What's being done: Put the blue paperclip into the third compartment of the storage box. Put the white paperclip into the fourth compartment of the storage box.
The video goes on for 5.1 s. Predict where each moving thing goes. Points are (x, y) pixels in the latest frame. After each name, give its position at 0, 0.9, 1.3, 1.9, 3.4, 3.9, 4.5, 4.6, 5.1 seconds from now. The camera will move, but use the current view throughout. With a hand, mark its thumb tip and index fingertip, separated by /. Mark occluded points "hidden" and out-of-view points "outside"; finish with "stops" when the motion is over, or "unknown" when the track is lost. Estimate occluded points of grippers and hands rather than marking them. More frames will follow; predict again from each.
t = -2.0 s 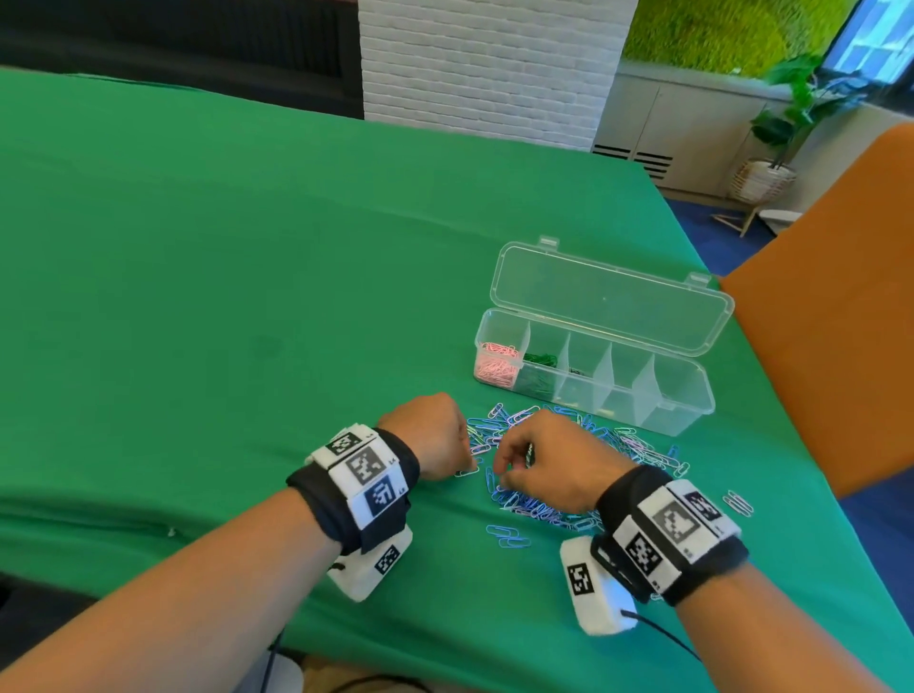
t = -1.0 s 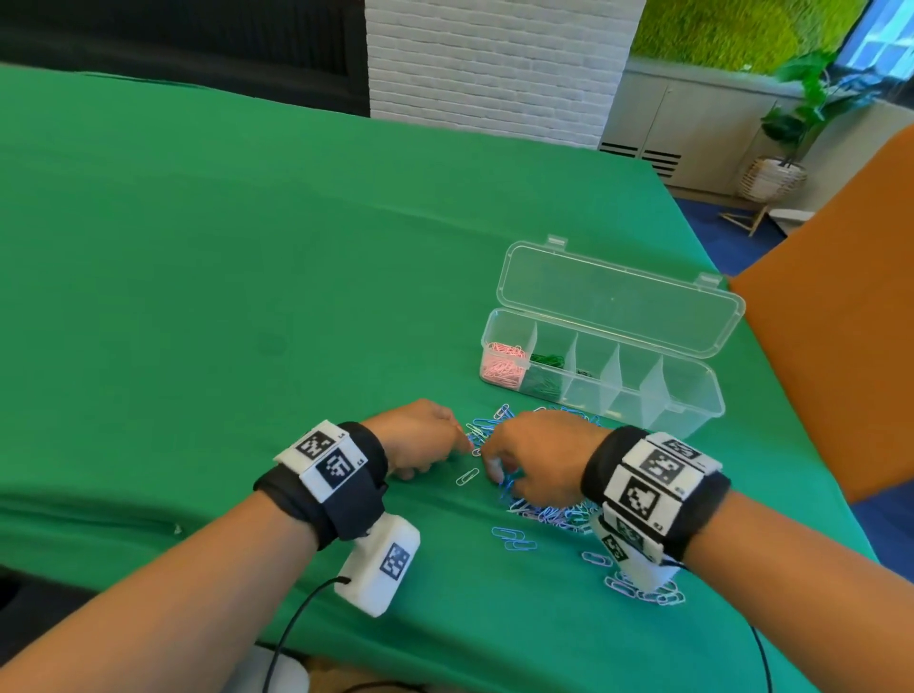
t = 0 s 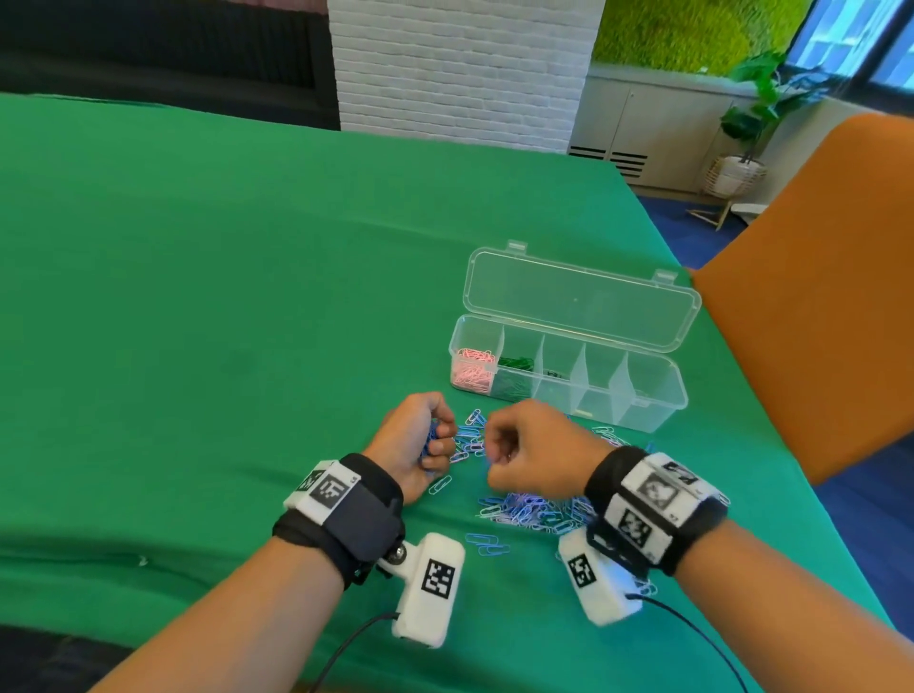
bunch of blue paperclips: (430, 437) (522, 382) (561, 358) (558, 375) stops
left hand: (450, 421)/(438, 418) (538, 307)/(533, 322) (568, 279)/(589, 309) (556, 267)/(589, 299) (506, 437)/(507, 434) (520, 399)/(515, 411) (526, 371)/(524, 393) (525, 376)/(524, 398) (525, 390)/(525, 403)
right hand: (497, 478)/(498, 467) (626, 379)/(634, 402) (615, 374)/(623, 399) (623, 381)/(628, 409) (521, 413)/(549, 413) (567, 404)/(573, 416) (538, 433)/(559, 418) (537, 434)/(554, 421) (557, 390)/(568, 398)

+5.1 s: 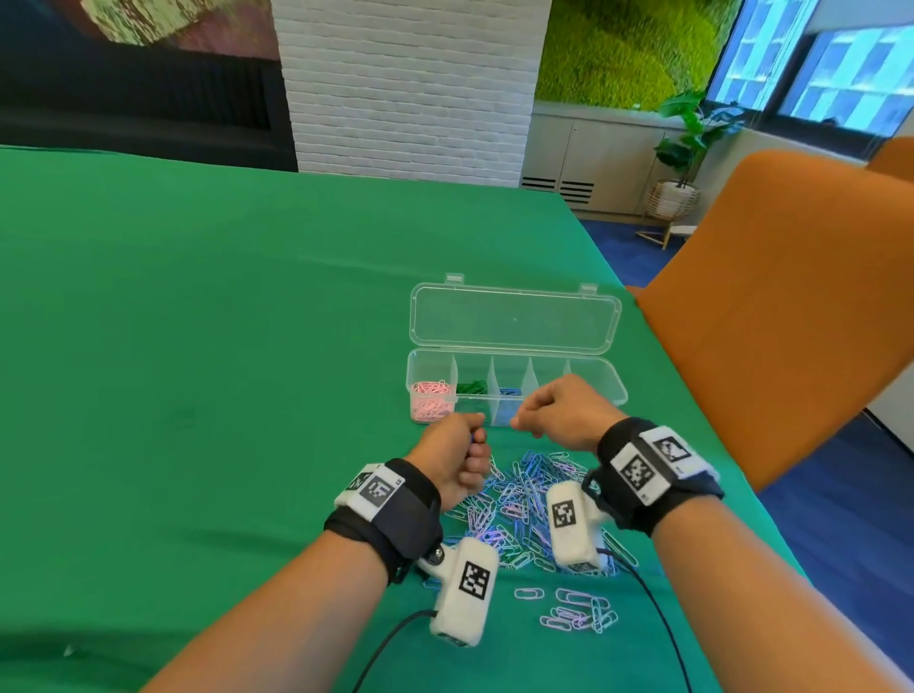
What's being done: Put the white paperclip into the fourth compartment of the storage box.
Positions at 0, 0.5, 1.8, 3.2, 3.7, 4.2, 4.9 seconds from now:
bunch of blue paperclips: hidden hidden hidden hidden (532, 452) (534, 472) (547, 480)
left hand: (478, 424)/(476, 437) (499, 432)/(497, 453) (490, 428)/(487, 446) (561, 489)/(542, 485) (548, 443)/(541, 448) (541, 441)/(571, 456) (555, 440)/(577, 461)
right hand: (508, 422)/(519, 429) (532, 466)/(521, 453) (549, 485)/(560, 486) (607, 494)/(596, 494) (603, 493)/(600, 502) (597, 504)/(595, 505) (587, 461)/(589, 448)

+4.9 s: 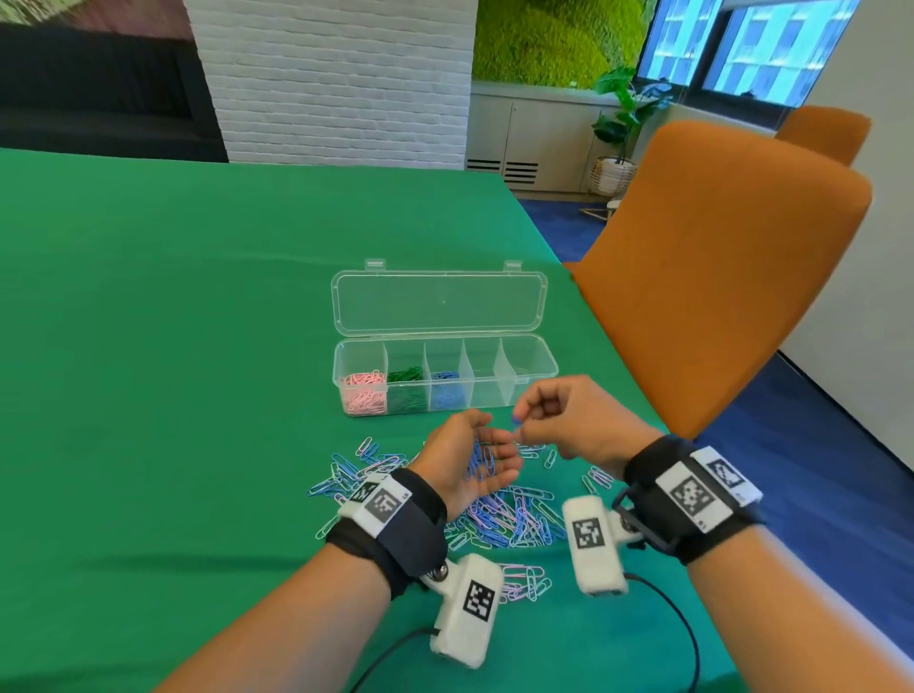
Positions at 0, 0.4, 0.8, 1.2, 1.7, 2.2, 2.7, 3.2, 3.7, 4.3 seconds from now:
bunch of blue paperclips: (481, 460) hidden hidden hidden hidden hidden (430, 426) hidden hidden (388, 445)
left hand: (487, 419)/(509, 438) (512, 407)/(500, 432) (494, 460)/(497, 464) (470, 432)/(485, 435) (479, 437)/(480, 442) (469, 449)/(459, 450) (447, 419)/(447, 427) (430, 441)/(425, 452) (411, 459)/(400, 470) (398, 438)/(391, 428)
right hand: (516, 437)/(517, 424) (548, 425)/(546, 431) (557, 444)/(553, 447) (536, 449)/(543, 444) (523, 454)/(531, 455) (500, 471)/(513, 472) (432, 441)/(437, 441) (440, 451)/(449, 452) (447, 463)/(463, 460) (464, 442)/(460, 435)

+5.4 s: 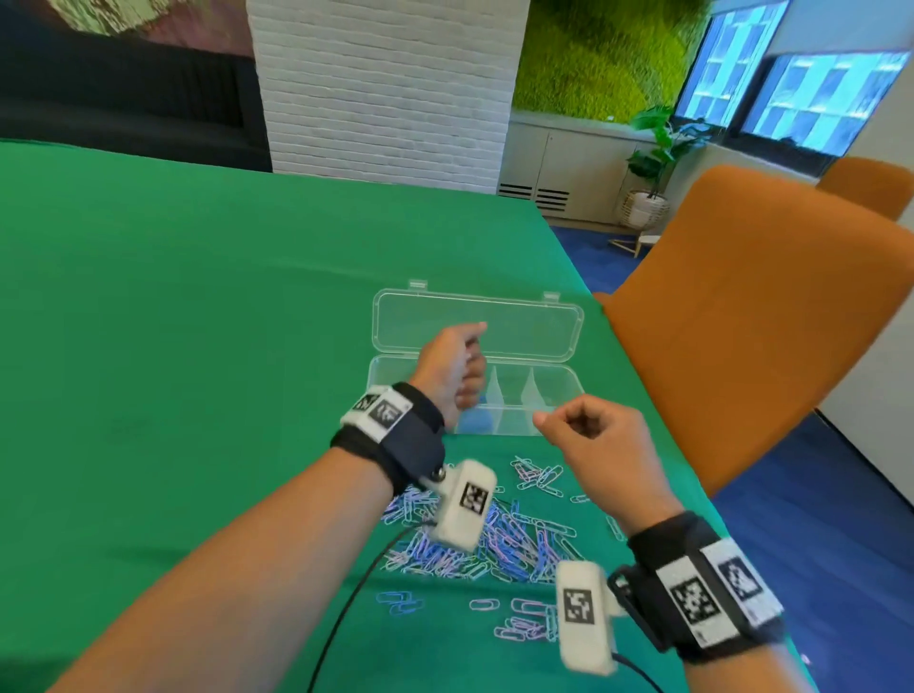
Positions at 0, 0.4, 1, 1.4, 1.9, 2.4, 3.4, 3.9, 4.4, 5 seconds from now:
left hand: (482, 332)/(466, 352) (473, 309)/(492, 337) (459, 297)/(499, 317) (480, 328)/(486, 333) (490, 500)/(486, 503) (485, 549)/(489, 549) (499, 486)/(483, 511) (495, 557)/(481, 552) (488, 552)/(479, 545) (479, 555)/(466, 546)
right hand: (536, 411)/(550, 433) (551, 407)/(563, 431) (544, 413)/(554, 438) (537, 433)/(544, 453) (504, 509)/(504, 520) (509, 574)/(522, 563) (519, 524)/(526, 538) (533, 556)/(535, 561) (529, 535)/(536, 539) (525, 521)/(533, 528)

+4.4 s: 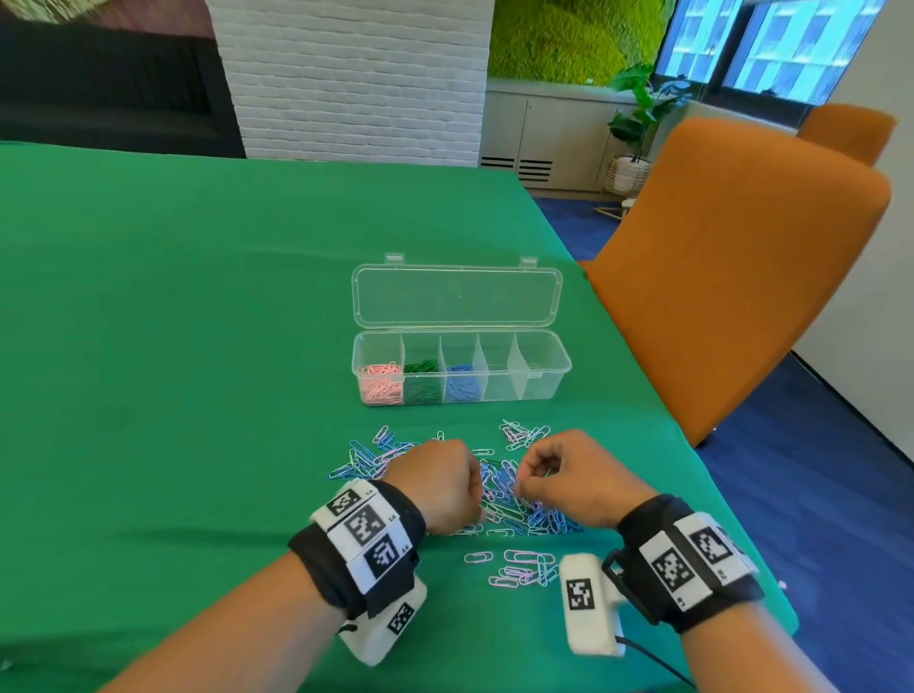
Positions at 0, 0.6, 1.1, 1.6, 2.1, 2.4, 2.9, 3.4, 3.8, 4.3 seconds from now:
bunch of blue paperclips: hidden hidden hidden (441, 485) (434, 464) (430, 450) (423, 428) (437, 452) stops
left hand: (479, 509)/(471, 503) (470, 512)/(457, 505) (466, 467)/(461, 487) (455, 454)/(465, 463) (476, 501)/(467, 493) (467, 480)/(461, 491) (427, 423)/(426, 431) (444, 438)/(436, 447) (455, 404)/(447, 440) (447, 420)/(466, 412)
right hand: (517, 490)/(523, 493) (512, 477)/(519, 482) (503, 469)/(510, 473) (461, 453)/(469, 456) (482, 509)/(492, 504) (505, 490)/(506, 497) (502, 461)/(512, 474) (496, 458)/(500, 468) (459, 430)/(464, 436) (437, 412)/(440, 420)

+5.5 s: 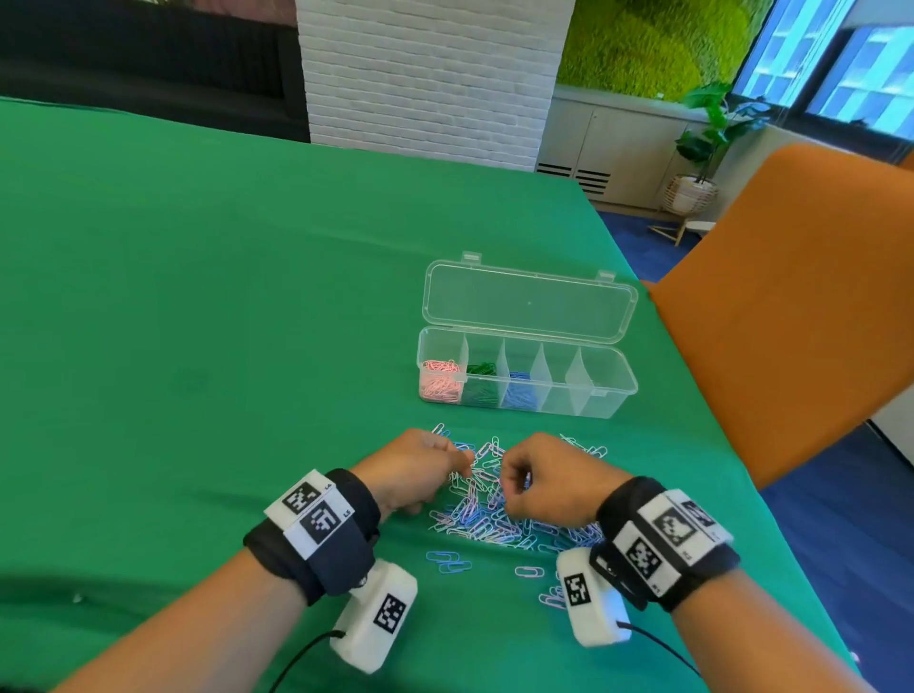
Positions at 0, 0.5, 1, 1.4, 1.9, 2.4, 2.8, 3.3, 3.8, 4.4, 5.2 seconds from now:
left hand: (472, 456)/(464, 477) (473, 432)/(470, 455) (478, 512)/(475, 509) (465, 505)/(460, 507) (460, 458)/(455, 454) (450, 458)/(448, 452) (461, 422)/(443, 443) (456, 422)/(427, 443) (466, 434)/(457, 464) (448, 499)/(447, 495) (411, 488)/(408, 498)
right hand: (510, 507)/(513, 507) (486, 472)/(489, 476) (497, 501)/(494, 505) (506, 515)/(512, 517) (501, 506)/(507, 509) (498, 501)/(483, 500) (502, 504)/(500, 507) (468, 475)/(470, 482) (507, 485)/(509, 490) (499, 501)/(493, 511) (480, 507)/(471, 519)

